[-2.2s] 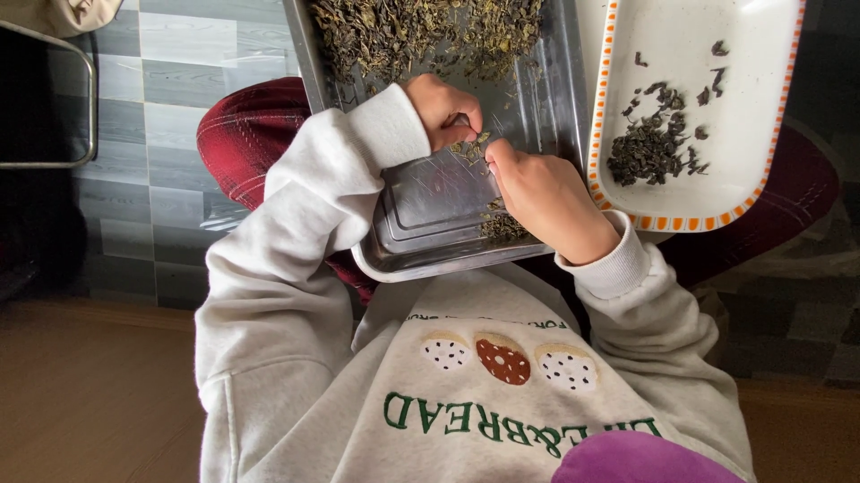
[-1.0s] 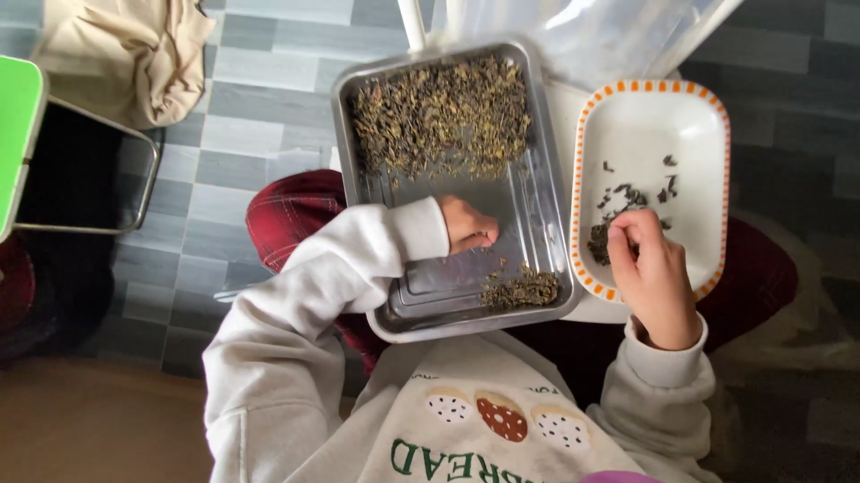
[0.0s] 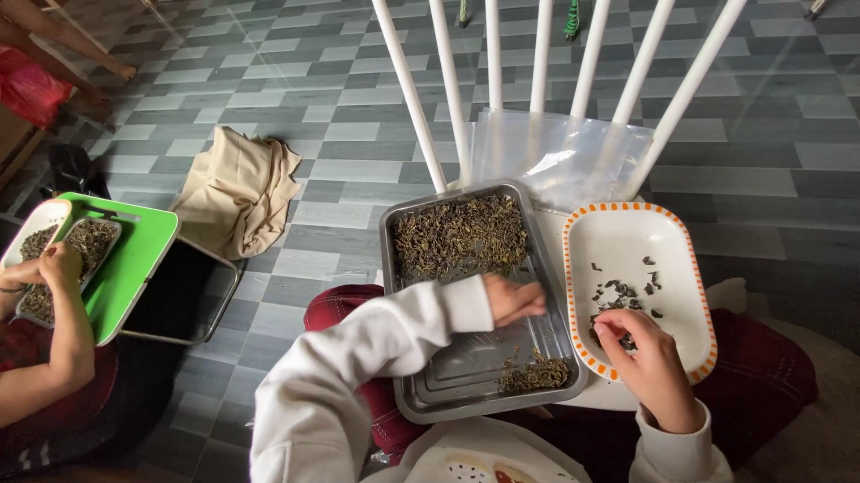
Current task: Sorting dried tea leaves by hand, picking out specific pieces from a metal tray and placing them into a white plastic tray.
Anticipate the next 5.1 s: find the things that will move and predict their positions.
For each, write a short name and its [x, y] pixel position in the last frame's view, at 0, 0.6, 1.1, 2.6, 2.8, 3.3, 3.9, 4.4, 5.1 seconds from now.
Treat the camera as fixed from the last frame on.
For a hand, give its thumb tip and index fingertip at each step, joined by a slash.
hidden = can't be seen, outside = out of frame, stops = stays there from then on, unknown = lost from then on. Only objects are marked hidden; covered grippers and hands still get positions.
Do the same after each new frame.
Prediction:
small pinch of dried tea leaves: hidden hidden hidden hidden hidden [491, 283] [506, 310] stops
left hand: [542, 309]/[533, 305] [619, 327]/[626, 329] [509, 368]/[506, 309] [448, 214]/[446, 206] [445, 207]/[445, 203] [495, 288]/[495, 279] [499, 307]/[508, 300] [488, 310]/[500, 293] [471, 291]/[493, 275]
right hand: [601, 330]/[598, 324] [614, 340]/[601, 330] [545, 393]/[547, 344] [547, 407]/[559, 374] [546, 405]/[559, 375] [547, 375]/[558, 357] [534, 343]/[532, 331] [524, 340]/[534, 342] [565, 326]/[553, 321]

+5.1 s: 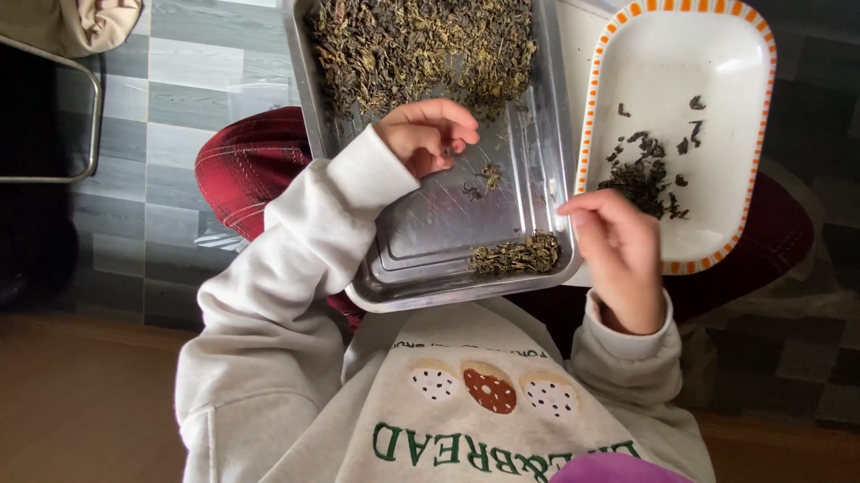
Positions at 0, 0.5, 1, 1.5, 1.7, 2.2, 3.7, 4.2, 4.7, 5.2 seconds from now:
left hand: [441, 149]/[474, 125] [472, 188]/[469, 182] [470, 208]/[473, 187] [472, 198]/[466, 186] [469, 198]/[460, 184] [466, 179]/[466, 178] [477, 213]/[487, 211] [503, 216]/[506, 221] [498, 205]/[498, 209] [480, 134]/[481, 139]
right hand: [572, 216]/[556, 207] [499, 210]/[497, 198] [498, 202]/[492, 175] [482, 230]/[475, 222] [485, 241]/[480, 236] [640, 202]/[633, 200] [560, 252]/[538, 251] [538, 232]/[532, 230] [542, 225]/[546, 244] [532, 232]/[545, 245]

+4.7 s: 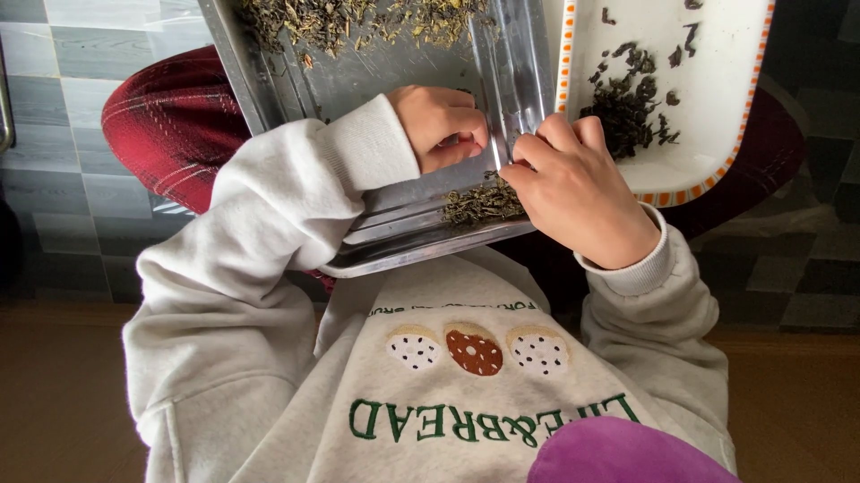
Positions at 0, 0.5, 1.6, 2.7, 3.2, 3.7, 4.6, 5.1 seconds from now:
clump of mixed dried tea leaves: hidden hidden hidden outside [451, 91] [451, 117] stops
left hand: [474, 145]/[474, 149] [445, 56]/[448, 63] [490, 125]/[502, 127] outside [454, 101]/[467, 88] [443, 95]/[464, 74] [438, 82]/[451, 67] [448, 116]/[446, 110]
right hand: [525, 164]/[530, 185] [514, 173]/[529, 186] [637, 148]/[641, 152] [645, 153]/[639, 160] [590, 145]/[593, 151] [477, 147]/[482, 129] [615, 111]/[602, 105] [495, 129]/[488, 108]

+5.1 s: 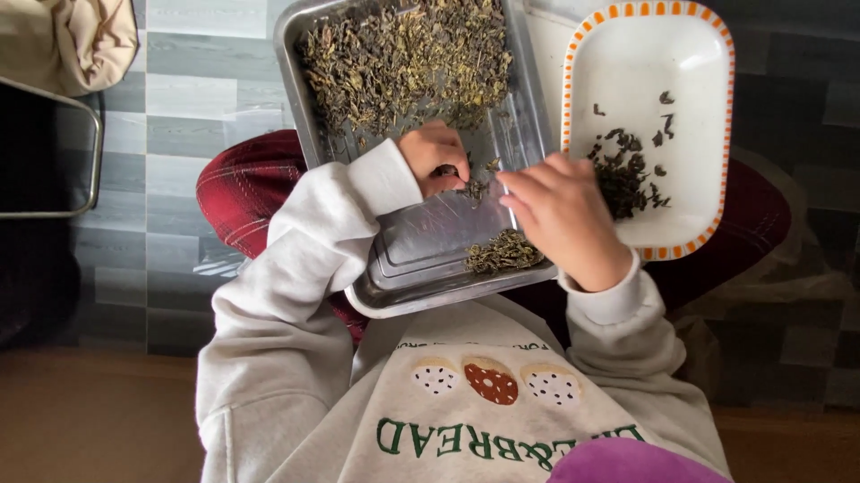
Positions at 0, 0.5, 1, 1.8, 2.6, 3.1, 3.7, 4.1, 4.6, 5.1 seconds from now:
left hand: [468, 184]/[466, 179] [449, 172]/[450, 162] [440, 171]/[442, 172] [448, 184]/[448, 188] [452, 191]/[453, 177] [450, 195]/[452, 179] [455, 194]/[460, 178] [584, 186]/[587, 177] [566, 145]/[585, 153] [433, 152]/[443, 142]
right hand: [506, 194]/[500, 178] [492, 202]/[494, 196] [545, 192]/[550, 187] [506, 172]/[500, 157] [474, 158]/[474, 141] [464, 166]/[472, 154] [516, 167]/[513, 156] [605, 205]/[611, 197] [621, 210]/[620, 206] [502, 141]/[498, 135]

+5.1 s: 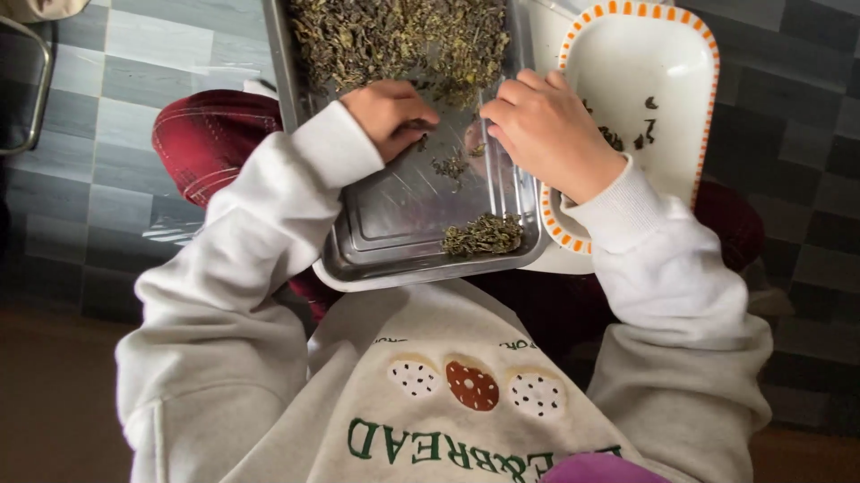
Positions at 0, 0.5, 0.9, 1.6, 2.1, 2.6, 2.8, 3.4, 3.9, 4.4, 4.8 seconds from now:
left hand: [422, 130]/[433, 121] [420, 145]/[439, 128] [431, 135]/[429, 134] [557, 143]/[592, 135] [422, 162]/[425, 152] [440, 178]/[451, 167] [437, 174]/[449, 166] [437, 162]/[440, 158] [444, 152]/[444, 151] [560, 187]/[565, 183] [565, 150]/[577, 147]
right hand: [493, 127]/[490, 121] [487, 118]/[486, 128] [497, 123]/[498, 121] [638, 169]/[636, 169] [509, 104]/[526, 112] [500, 115]/[514, 127] [550, 146]/[561, 145] [482, 183]/[487, 174] [477, 184]/[485, 178] [599, 196]/[599, 188] [615, 200]/[615, 205]

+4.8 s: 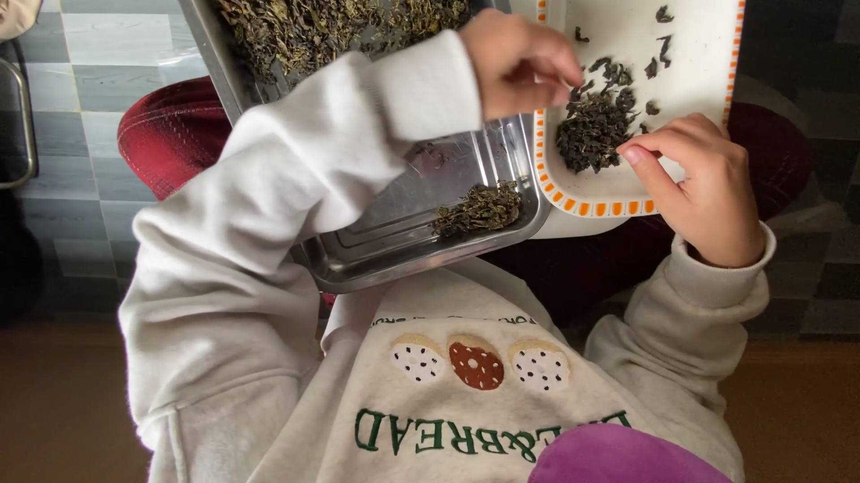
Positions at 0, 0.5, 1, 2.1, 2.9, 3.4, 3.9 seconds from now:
left hand: [558, 99]/[573, 92] [414, 128]/[426, 117] [450, 126]/[447, 112] [461, 124]/[452, 127] [543, 121]/[523, 121] [521, 61]/[534, 71] [490, 247]/[503, 172]
right hand: [627, 148]/[628, 152] [613, 147]/[608, 152] [602, 145]/[599, 144] [602, 152]/[599, 150] [620, 152]/[612, 151] [634, 173]/[634, 168] [522, 239]/[538, 177]

